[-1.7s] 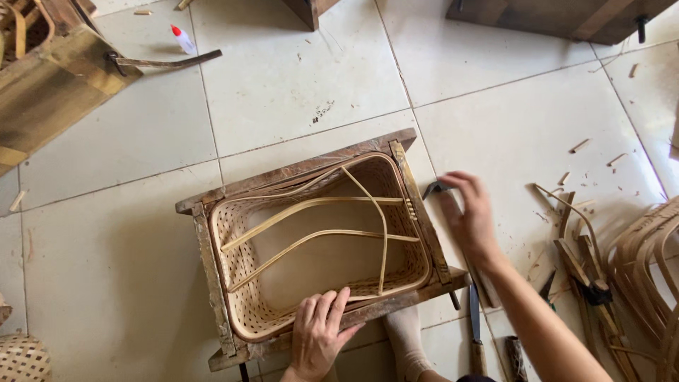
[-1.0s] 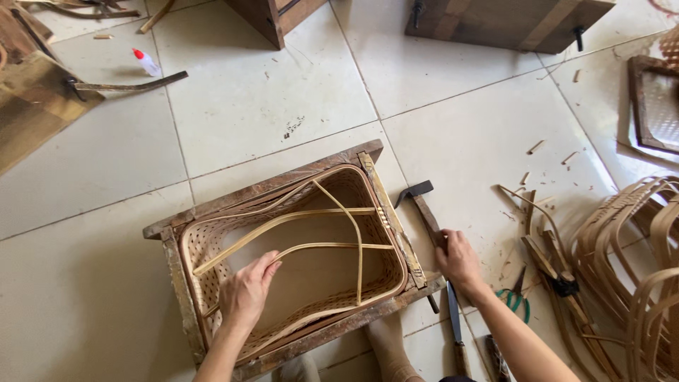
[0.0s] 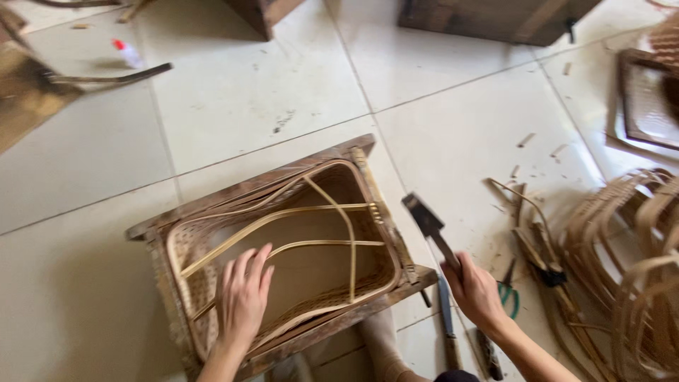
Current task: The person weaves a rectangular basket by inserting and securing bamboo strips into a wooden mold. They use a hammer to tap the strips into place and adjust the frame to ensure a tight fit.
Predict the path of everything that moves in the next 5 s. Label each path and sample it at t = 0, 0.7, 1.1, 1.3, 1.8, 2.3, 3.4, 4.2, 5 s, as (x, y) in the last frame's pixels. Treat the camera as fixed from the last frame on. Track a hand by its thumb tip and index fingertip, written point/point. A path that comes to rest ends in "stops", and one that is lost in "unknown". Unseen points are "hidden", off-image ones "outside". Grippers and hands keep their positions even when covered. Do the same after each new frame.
hammer with wooden handle: (440, 244) (447, 230) (447, 230) (447, 230) (447, 230) (447, 230) (509, 302) (503, 307) (506, 298)
thin bamboo strip: (537, 210) (544, 217) (479, 211) (445, 257) (413, 308) (397, 295) (463, 293) (460, 295) (453, 297)
left hand: (275, 275)/(269, 259) (332, 342)/(313, 309) (345, 329)/(324, 298) (365, 318)/(356, 298) (413, 338)/(414, 329) (400, 338)/(403, 323) (442, 305)/(438, 316) (437, 309)/(431, 327) (434, 308)/(427, 326)
right hand: (446, 270)/(453, 264) (501, 199)/(513, 185) (452, 202)/(445, 189) (425, 245)/(412, 234) (391, 267)/(378, 258) (404, 245)/(394, 244) (509, 323)/(513, 319) (502, 321)/(508, 314) (505, 317)/(513, 314)

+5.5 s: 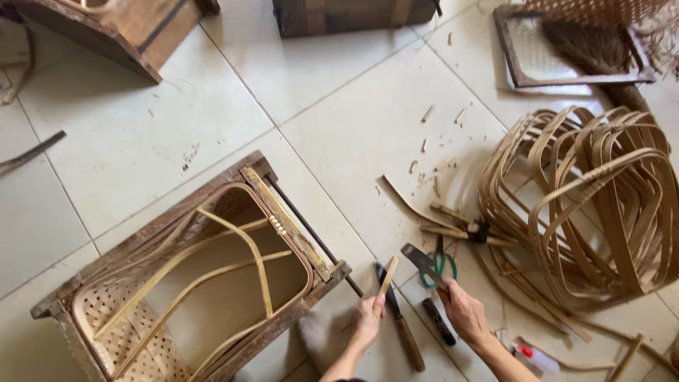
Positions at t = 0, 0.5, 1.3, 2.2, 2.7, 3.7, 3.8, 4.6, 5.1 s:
hammer with wooden handle: (433, 276) (434, 267) (454, 268) (435, 283) (425, 254) (444, 302) (444, 302) (426, 254) (416, 259)
thin bamboo strip: (387, 279) (390, 288) (413, 303) (377, 252) (326, 226) (349, 280) (361, 283) (385, 275) (382, 276)
left hand: (381, 295)/(381, 316) (383, 303)/(390, 319) (397, 312)/(397, 313) (377, 246)/(375, 239) (325, 222)/(323, 212) (324, 305)/(311, 299) (340, 319)/(328, 312) (382, 290)/(384, 303) (380, 291)/(381, 304)
right hand: (440, 291)/(446, 284) (439, 284)/(446, 280) (438, 281)/(438, 276) (430, 299)/(421, 299) (428, 277)/(436, 269) (390, 258)/(378, 255) (396, 256)/(381, 256) (421, 267)/(429, 262) (419, 269)/(426, 264)

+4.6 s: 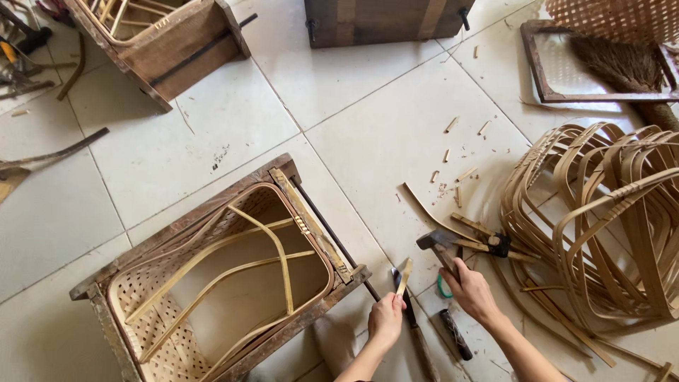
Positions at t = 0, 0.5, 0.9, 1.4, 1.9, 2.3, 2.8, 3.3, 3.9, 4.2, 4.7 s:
hammer with wooden handle: (446, 260) (436, 265) (438, 269) (438, 276) (439, 271) (436, 272) (445, 273) (434, 262) stops
thin bamboo strip: (403, 279) (400, 281) (400, 282) (402, 287) (400, 280) (399, 283) (408, 296) (430, 308) (425, 313) (336, 282) (236, 276)
left hand: (399, 295)/(400, 307) (397, 295)/(398, 309) (395, 296)/(396, 310) (395, 299)/(397, 316) (393, 295)/(394, 312) (394, 295)/(394, 312) (403, 306)/(412, 319) (422, 331)/(426, 330) (413, 328)/(410, 319) (344, 300)/(346, 279) (288, 361)/(257, 329)
right hand: (440, 273)/(448, 269) (437, 276)/(445, 271) (438, 281)/(446, 272) (441, 287)/(447, 279) (439, 285)/(446, 279) (439, 287)/(446, 280) (445, 279)/(452, 274) (456, 269)/(442, 270) (465, 273)/(446, 274) (346, 233)/(323, 223) (221, 204)/(230, 209)

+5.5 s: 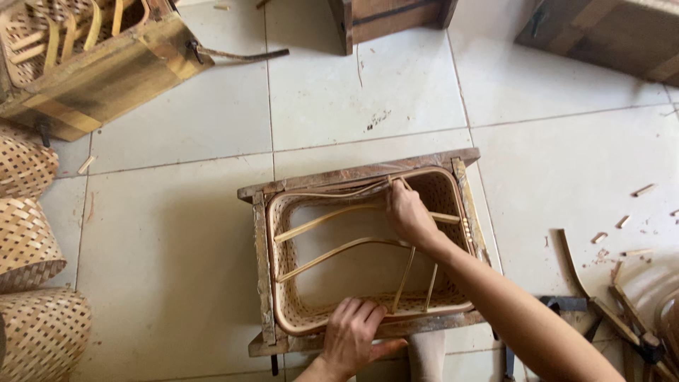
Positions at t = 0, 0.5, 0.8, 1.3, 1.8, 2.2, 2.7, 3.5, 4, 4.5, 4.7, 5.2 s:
hammer with wooden handle: (562, 306) (562, 306) (562, 306) (562, 306) (562, 306) (562, 306) (562, 306) (571, 313) (452, 341) (428, 336) (426, 345) (532, 278)
left hand: (400, 335)/(377, 306) (359, 184)/(359, 177) (360, 180)/(356, 177) (350, 237)/(351, 222) (360, 338)/(342, 301) (345, 333)/(338, 306) (303, 329)/(303, 322) (377, 341)/(359, 301) (353, 316)/(357, 300) (353, 312)/(354, 303) (363, 324)/(353, 304) (374, 342)/(350, 308)
right hand: (389, 190)/(393, 197) (391, 199)/(395, 197) (386, 196)/(390, 194) (380, 240)/(376, 214) (369, 322)/(355, 297) (390, 309)/(378, 274) (569, 277)/(585, 276) (559, 305)/(575, 309) (462, 337)/(453, 312) (441, 354)/(422, 311) (443, 352)/(426, 317) (522, 285)/(540, 266)

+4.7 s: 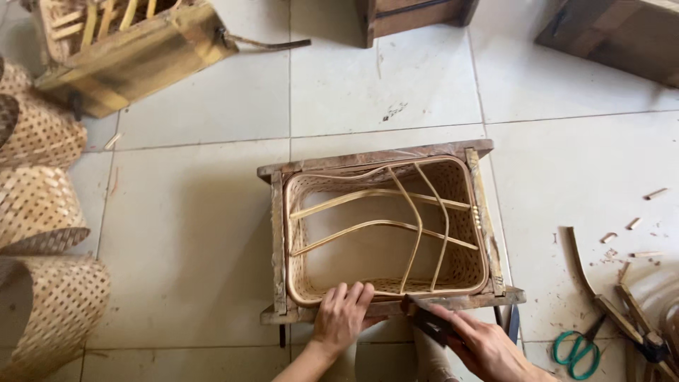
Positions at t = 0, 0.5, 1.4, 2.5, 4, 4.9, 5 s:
hammer with wooden handle: (435, 324) (542, 272) (526, 266) stops
curved bamboo strip: (582, 279) (582, 279) (582, 279) (582, 279) (394, 238) (399, 230) (399, 229)
left hand: (373, 303)/(365, 284) (383, 321)/(362, 287) (379, 318)/(357, 281) (364, 320)/(352, 287) (382, 302)/(364, 275) (361, 165)/(362, 165) (362, 164)/(362, 165)
right hand: (451, 333)/(436, 299) (533, 281)/(551, 262) (450, 279)/(450, 247) (408, 289)/(398, 253) (380, 168)/(381, 178) (382, 185)/(388, 183) (383, 186)/(388, 184)

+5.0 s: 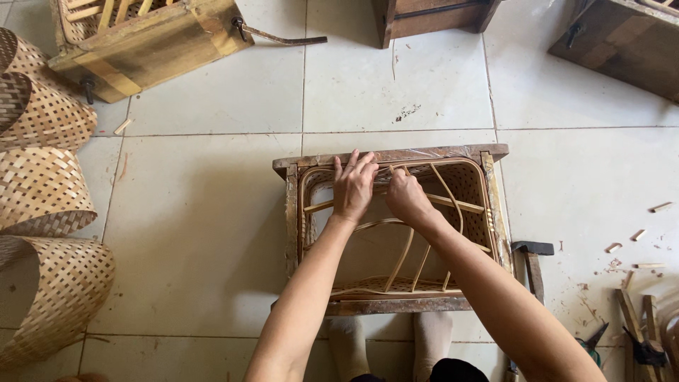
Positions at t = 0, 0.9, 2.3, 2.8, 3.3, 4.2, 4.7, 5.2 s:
left hand: (376, 167)/(375, 168) (357, 177)/(356, 168) (347, 179)/(344, 172) (343, 173)/(343, 169) (341, 176)/(342, 168) (343, 170)/(342, 157) (369, 319)/(359, 282) (374, 315)/(360, 288)
right hand: (395, 190)/(400, 188) (385, 185)/(388, 165) (364, 174)/(357, 148) (359, 171)/(354, 145) (359, 170)/(355, 146) (357, 168)/(355, 147) (380, 317)/(371, 282) (375, 307)/(372, 292)

